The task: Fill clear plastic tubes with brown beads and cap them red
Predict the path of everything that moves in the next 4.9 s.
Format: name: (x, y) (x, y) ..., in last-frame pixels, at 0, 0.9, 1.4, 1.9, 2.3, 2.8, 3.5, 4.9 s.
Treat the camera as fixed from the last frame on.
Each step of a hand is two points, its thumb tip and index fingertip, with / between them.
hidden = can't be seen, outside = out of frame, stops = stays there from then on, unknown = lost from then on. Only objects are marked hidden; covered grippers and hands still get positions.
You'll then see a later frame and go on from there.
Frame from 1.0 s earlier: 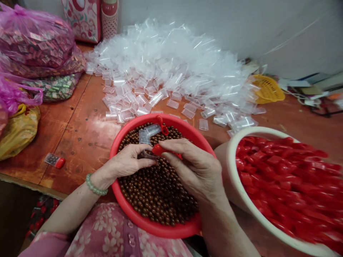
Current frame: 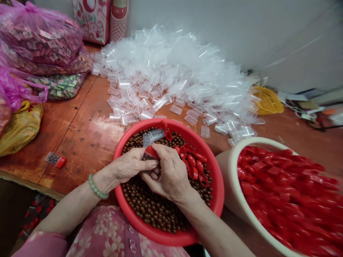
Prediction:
clear plastic tube: (157, 134) (157, 134) (153, 135) (154, 145) (154, 157) (155, 176) (161, 170) (155, 172)
red plastic cap: hidden hidden hidden hidden hidden hidden (177, 149) (191, 226)
right hand: (144, 166)/(150, 144) (171, 152)/(169, 138) (155, 139)/(149, 133) (163, 159)/(158, 162) (149, 181)/(138, 175) (156, 186)/(144, 172) (177, 160)/(176, 153) (165, 179)/(157, 172)

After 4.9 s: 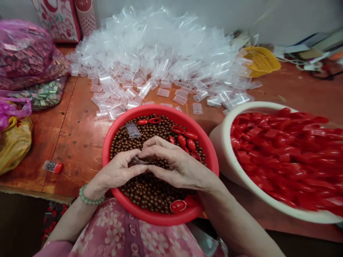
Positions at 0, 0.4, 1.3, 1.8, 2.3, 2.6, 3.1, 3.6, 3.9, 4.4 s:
clear plastic tube: (138, 161) (138, 158) (133, 155) (128, 150) (127, 151) (133, 152) (132, 156) (135, 157) (134, 158) (130, 157)
red plastic cap: (180, 206) (180, 206) (156, 153) (142, 152) (139, 160) (149, 138) (134, 147) (134, 150) (134, 151) (130, 149)
left hand: (150, 168)/(152, 162) (150, 165)/(151, 160) (151, 165)/(143, 156) (145, 156)/(137, 149) (140, 155)/(139, 149) (147, 159)/(144, 152) (146, 159)/(146, 155) (143, 162)/(148, 157) (146, 165)/(150, 158) (143, 163)/(143, 161)
right hand: (149, 166)/(140, 161) (169, 188)/(175, 180) (153, 144)/(150, 134) (145, 145)/(142, 141) (149, 161)/(131, 152) (150, 141)/(149, 133) (140, 150)/(135, 147) (139, 153)/(135, 152) (141, 154)/(136, 152) (130, 165)/(127, 142)

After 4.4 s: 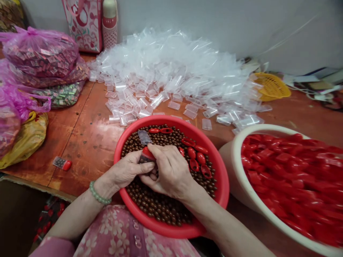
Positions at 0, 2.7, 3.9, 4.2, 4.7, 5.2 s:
clear plastic tube: (144, 137) hidden (156, 154) (153, 158) (148, 155) (160, 164)
red plastic cap: (181, 151) (181, 151) (181, 151) (181, 151) (188, 162) (181, 154)
left hand: (160, 167)/(157, 166) (87, 161)/(90, 155) (153, 160)/(158, 146) (153, 161)/(159, 154) (154, 162)/(159, 156) (166, 168)/(168, 162)
right hand: (142, 169)/(144, 145) (161, 145)/(158, 150) (152, 161)/(151, 151) (156, 162)/(154, 159) (185, 153)/(184, 151) (180, 160)/(182, 156)

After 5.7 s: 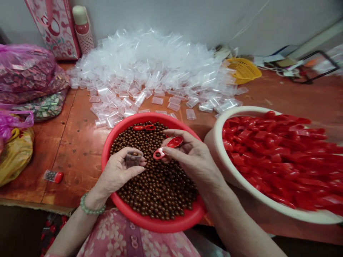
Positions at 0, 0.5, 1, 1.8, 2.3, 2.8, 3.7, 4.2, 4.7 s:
clear plastic tube: (133, 160) (129, 158) (126, 154) (140, 164) (136, 163) (136, 164) (135, 164) (135, 163) (135, 171)
red plastic cap: (168, 147) (149, 155) (138, 161) (157, 147) (144, 155) (135, 158) (137, 157) (136, 156) (136, 159)
left hand: (146, 168)/(142, 155) (144, 163)/(138, 156) (139, 158)/(136, 151) (149, 168)/(151, 163) (149, 167)/(154, 162) (145, 170)/(151, 166) (147, 171)/(145, 171) (149, 168)/(147, 170) (134, 148)/(144, 159)
right hand: (163, 147)/(164, 133) (147, 158)/(145, 136) (144, 163)/(131, 147) (156, 149)/(155, 141) (146, 158)/(141, 151) (141, 161)/(133, 157) (134, 177)/(132, 154) (136, 170)/(132, 150) (133, 171)/(130, 150)

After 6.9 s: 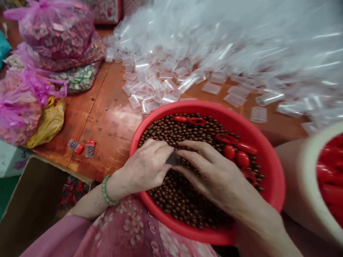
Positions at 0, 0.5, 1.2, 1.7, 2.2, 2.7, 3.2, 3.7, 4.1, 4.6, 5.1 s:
clear plastic tube: (173, 158) (187, 159) (176, 148) (173, 151) (175, 155) (174, 153) (173, 151) (173, 149) (172, 147) (172, 149) (172, 150)
red plastic cap: (229, 153) (229, 153) (229, 153) (229, 153) (229, 153) (229, 153) (225, 147) (205, 139) (187, 139) (188, 142) (185, 142)
left hand: (168, 163)/(174, 157) (159, 157)/(166, 139) (172, 154)/(173, 136) (176, 157)/(182, 155) (180, 163)/(181, 162) (183, 167)/(191, 153) (179, 165)/(186, 150) (180, 154)/(185, 150) (181, 150)/(182, 150) (181, 154)/(180, 156) (181, 156)/(181, 156)
right hand: (174, 164)/(170, 156) (198, 165)/(192, 165) (175, 160)/(170, 152) (177, 160)/(172, 148) (181, 161)/(180, 148) (175, 167)/(171, 136) (219, 158)/(217, 155) (211, 148)/(202, 138) (203, 146)/(183, 135) (207, 150)/(182, 142) (209, 147)/(182, 143)

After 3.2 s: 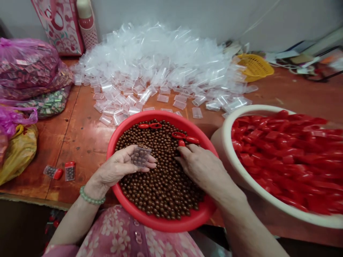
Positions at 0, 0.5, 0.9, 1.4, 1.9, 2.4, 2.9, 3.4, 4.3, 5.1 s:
red plastic cap: (182, 144) (160, 142) (148, 145) (150, 147) (147, 148) (155, 141) (157, 154) (157, 150) (150, 145) (159, 140)
left hand: (146, 168)/(150, 154) (145, 158)/(150, 154) (145, 155)/(148, 154) (148, 159)/(149, 159) (148, 159)/(149, 160) (146, 159)/(149, 158) (147, 159)/(148, 160) (146, 156)/(147, 153) (150, 159)/(147, 154) (149, 162)/(149, 155)
right hand: (180, 154)/(179, 152) (165, 149)/(159, 142) (160, 149)/(145, 142) (163, 151)/(146, 148) (162, 149)/(146, 149) (167, 145)/(154, 143) (173, 151)/(157, 154) (172, 151)/(156, 149) (161, 145)/(153, 144) (160, 142)/(157, 135)

